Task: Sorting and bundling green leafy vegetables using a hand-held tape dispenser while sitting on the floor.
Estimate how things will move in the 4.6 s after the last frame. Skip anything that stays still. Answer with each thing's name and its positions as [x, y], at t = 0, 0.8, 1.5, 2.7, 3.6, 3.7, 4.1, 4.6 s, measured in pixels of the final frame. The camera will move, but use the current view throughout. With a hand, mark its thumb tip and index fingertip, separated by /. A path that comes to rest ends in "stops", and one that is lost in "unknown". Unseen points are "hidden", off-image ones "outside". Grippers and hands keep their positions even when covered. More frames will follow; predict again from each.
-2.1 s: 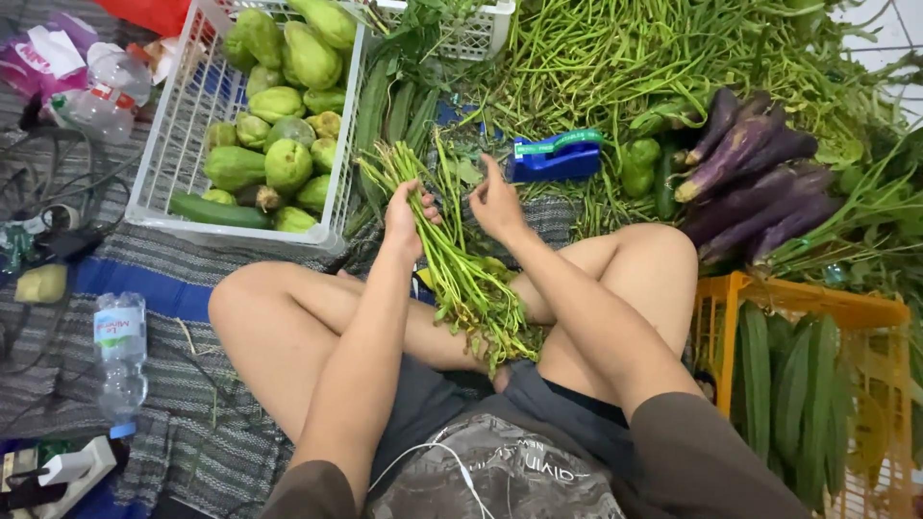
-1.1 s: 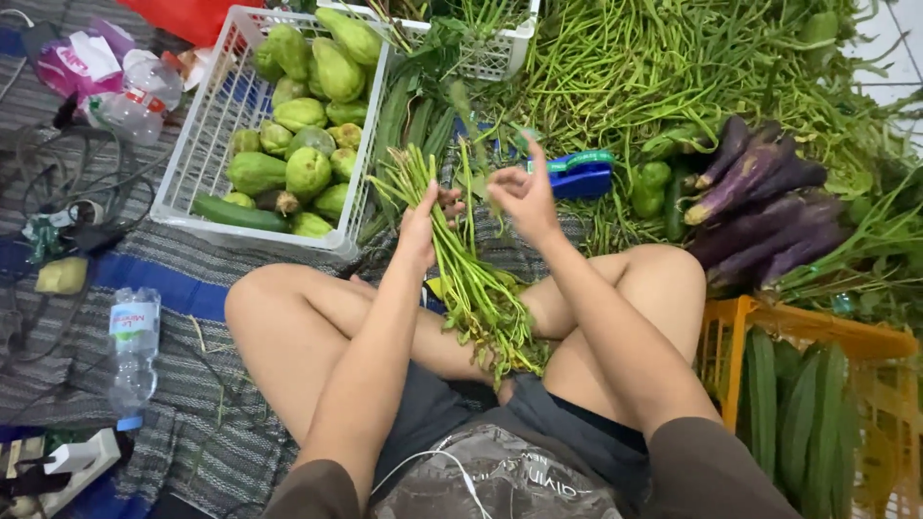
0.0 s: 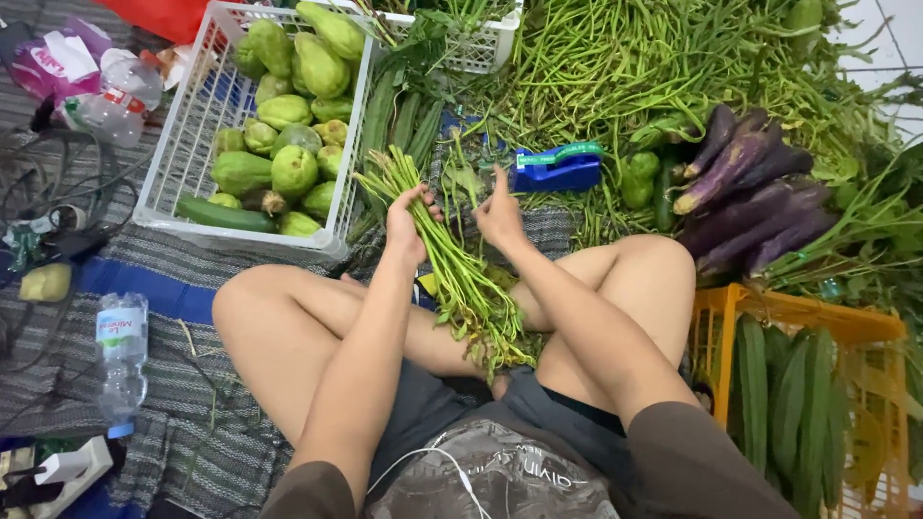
bunch of green leafy stems: [448, 264] [450, 264] [451, 257] [455, 256] [445, 260] [446, 259] [444, 258] [426, 249]
strip of green tape: [489, 164] [593, 103] [469, 168] [489, 136] [465, 164] [462, 166] [504, 125] [447, 183]
left hand: [418, 186]/[421, 189] [422, 184]/[421, 195] [396, 173]/[412, 184] [417, 171]/[424, 188] [424, 209]/[406, 196] [426, 210]/[408, 192] [419, 196]/[407, 187] [329, 193]/[380, 195]
right hand: [476, 209]/[495, 166] [547, 136]/[602, 96] [470, 221]/[469, 167] [478, 191]/[495, 127] [460, 217]/[457, 169] [468, 207]/[473, 161] [484, 180]/[508, 128] [462, 235]/[449, 177]

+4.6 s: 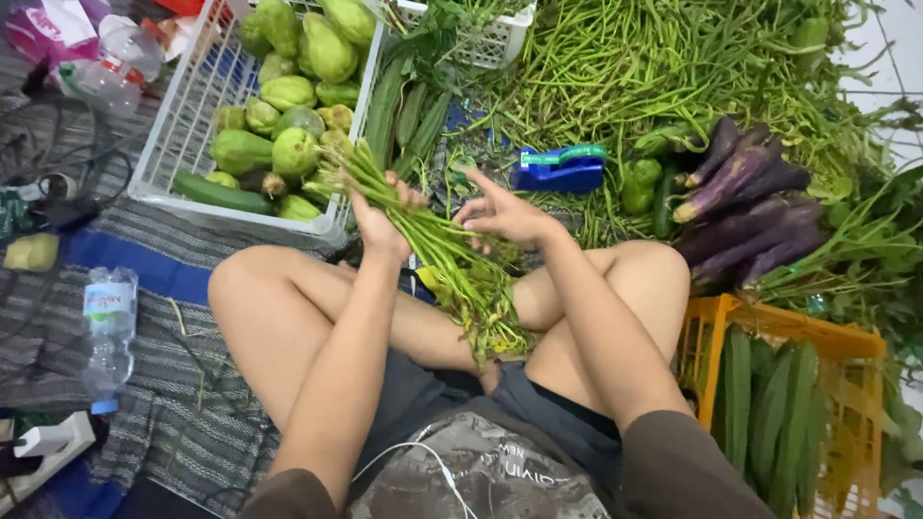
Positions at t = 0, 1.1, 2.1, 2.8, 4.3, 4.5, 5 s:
bunch of green leafy stems: [433, 242] [435, 254] [452, 250] [457, 248] [468, 262] [482, 264] [485, 270]
strip of green tape: [457, 177] [532, 96] [558, 115] [531, 112] [506, 134] [494, 119] [487, 122]
left hand: [339, 180]/[389, 186] [351, 168]/[398, 185] [433, 171]/[441, 185] [448, 187]/[444, 187] [471, 198]/[477, 201] [490, 211]/[488, 218] [499, 225]/[497, 223]
right hand: [470, 230]/[459, 171] [501, 166]/[545, 113] [494, 167]/[542, 108] [484, 171]/[521, 119] [505, 145]/[505, 122] [554, 140]/[503, 117] [477, 187]/[491, 119]

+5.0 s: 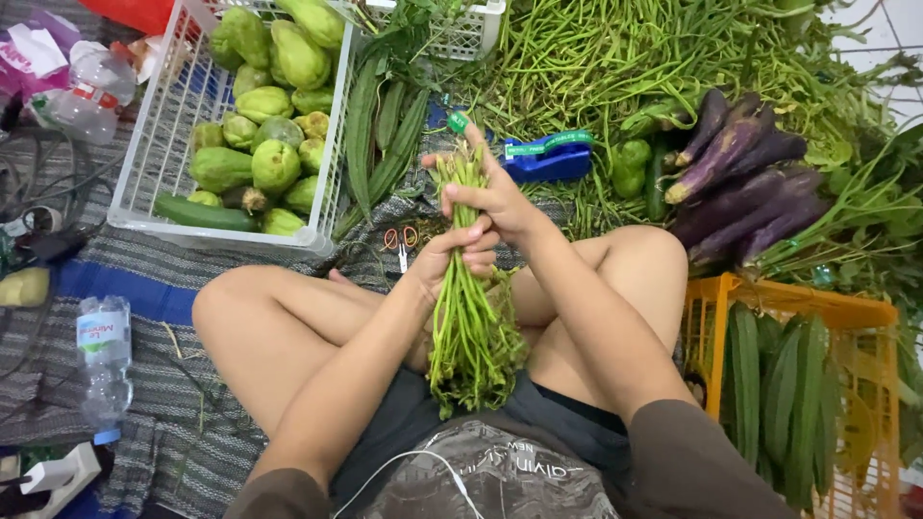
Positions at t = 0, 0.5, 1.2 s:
strip of green tape: [457, 123] [476, 138] [487, 114]
left hand: [478, 229]/[476, 227] [489, 243]/[491, 244] [479, 212]/[495, 217]
right hand: [451, 192]/[462, 118] [459, 181]/[490, 131] [461, 188]/[480, 113]

